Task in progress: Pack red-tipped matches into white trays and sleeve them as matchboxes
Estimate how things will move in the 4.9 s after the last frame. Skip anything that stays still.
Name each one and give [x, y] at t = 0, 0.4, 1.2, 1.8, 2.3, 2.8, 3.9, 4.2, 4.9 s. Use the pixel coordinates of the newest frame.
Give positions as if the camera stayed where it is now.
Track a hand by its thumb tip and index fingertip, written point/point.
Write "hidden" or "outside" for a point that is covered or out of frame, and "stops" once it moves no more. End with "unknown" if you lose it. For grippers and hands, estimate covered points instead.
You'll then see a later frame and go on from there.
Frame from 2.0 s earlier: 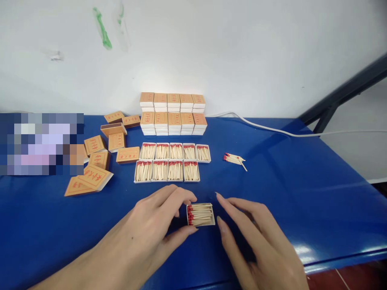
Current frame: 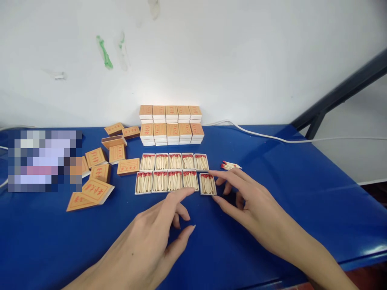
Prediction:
bunch of red-tipped matches: [230, 167] [230, 167] [230, 167] [228, 168] [226, 166] [226, 167] [222, 191] [228, 198] [229, 195]
left hand: [180, 222]/[194, 192] [185, 228]/[200, 197] [184, 229]/[200, 200] [188, 223]/[200, 198] unknown
right hand: [216, 194]/[207, 173] [214, 192]/[207, 168] [241, 168]/[244, 173] [234, 174]/[236, 180] [228, 163]/[233, 170] [229, 167]/[232, 175] [219, 189]/[229, 195] [223, 192]/[234, 200] [224, 185]/[238, 196]

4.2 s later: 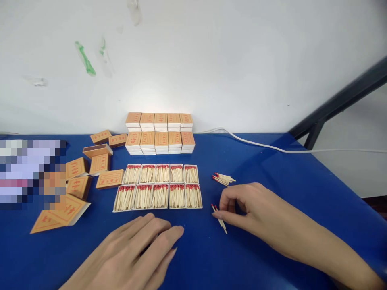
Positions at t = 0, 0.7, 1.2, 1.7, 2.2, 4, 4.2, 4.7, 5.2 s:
bunch of red-tipped matches: [219, 217] [219, 215] [217, 210] [216, 207] [216, 207] [219, 209] stops
left hand: [165, 250]/[185, 238] [166, 245]/[183, 236] [166, 244]/[182, 236] [166, 248]/[181, 240] [165, 247]/[180, 239] [165, 244]/[177, 248] [164, 245]/[177, 250] [168, 242]/[176, 251] [168, 242]/[178, 248]
right hand: [213, 211]/[226, 221] [214, 204]/[230, 217] [209, 200]/[226, 209] [210, 194]/[228, 207] [213, 191]/[230, 207] [220, 179]/[223, 183] [220, 180]/[224, 188] [218, 197]/[230, 208] [218, 195]/[227, 206]

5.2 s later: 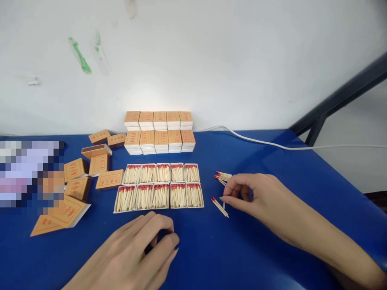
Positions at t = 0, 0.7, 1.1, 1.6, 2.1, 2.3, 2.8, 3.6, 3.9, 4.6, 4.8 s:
bunch of red-tipped matches: [220, 207] [220, 207] [220, 207] [220, 207] [220, 207] [220, 207] [220, 208] [219, 210] [218, 205] [191, 173] [191, 173]
right hand: [219, 193]/[228, 204] [218, 199]/[228, 210] [224, 180]/[228, 188] [218, 194]/[228, 207] [219, 194]/[229, 205] [220, 188]/[232, 202] [216, 198]/[224, 208] [218, 208]/[226, 224] [217, 203]/[225, 217] [191, 173]/[195, 181] [192, 170]/[198, 178]

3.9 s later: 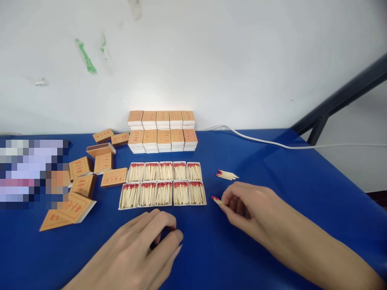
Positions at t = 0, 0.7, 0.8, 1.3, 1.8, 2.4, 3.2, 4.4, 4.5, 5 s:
bunch of red-tipped matches: [220, 203] [193, 172] [193, 172] [192, 172] [193, 172] hidden hidden hidden hidden hidden
right hand: [218, 201]/[227, 215] [193, 172]/[198, 180] [194, 168]/[200, 177] [191, 170]/[201, 175] [190, 169]/[200, 177] [220, 171]/[227, 173] [222, 183]/[226, 192] [222, 169]/[225, 175] [222, 170]/[226, 177] [221, 186]/[226, 192]

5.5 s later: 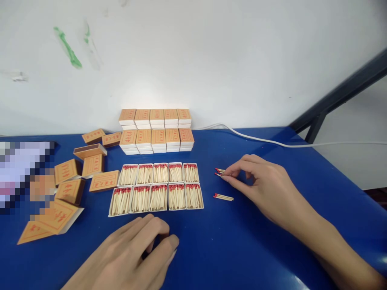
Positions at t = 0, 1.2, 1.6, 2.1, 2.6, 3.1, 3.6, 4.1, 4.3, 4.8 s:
bunch of red-tipped matches: [221, 172] [226, 197] stops
left hand: [161, 257]/[178, 249] [165, 252]/[180, 246] [163, 256]/[179, 248] [179, 258]/[189, 234] [164, 252]/[178, 244] [166, 252]/[180, 246] [166, 250]/[180, 242] [166, 250]/[180, 245] [166, 249]/[180, 245] [168, 247]/[181, 243]
right hand: [224, 174]/[225, 178] [227, 172]/[227, 175] [226, 176]/[228, 182] [227, 173]/[226, 178] [226, 182]/[230, 190] [228, 169]/[223, 170] [227, 177]/[228, 184] [226, 173]/[223, 174] [227, 177]/[228, 185] [222, 192]/[225, 196]

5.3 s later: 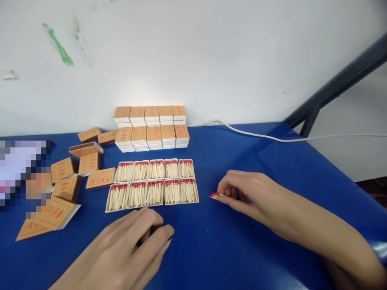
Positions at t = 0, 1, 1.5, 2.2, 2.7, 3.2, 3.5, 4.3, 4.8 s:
bunch of red-tipped matches: [218, 197] [202, 247] [155, 276] [158, 270] [154, 268] [147, 249] [165, 173] stops
left hand: [160, 243]/[174, 236] [180, 270]/[179, 218] [190, 285]/[177, 224] [185, 274]/[180, 229] [180, 265]/[182, 233] [173, 254]/[162, 204] [156, 231]/[154, 195] [147, 234]/[155, 209] [144, 236]/[155, 217]
right hand: [217, 196]/[223, 202] [192, 250]/[199, 242] [147, 276]/[152, 271] [142, 278]/[151, 262] [140, 281]/[149, 271] [141, 245]/[158, 242] [169, 172]/[174, 178] [170, 165]/[170, 168] [168, 169]/[169, 170]

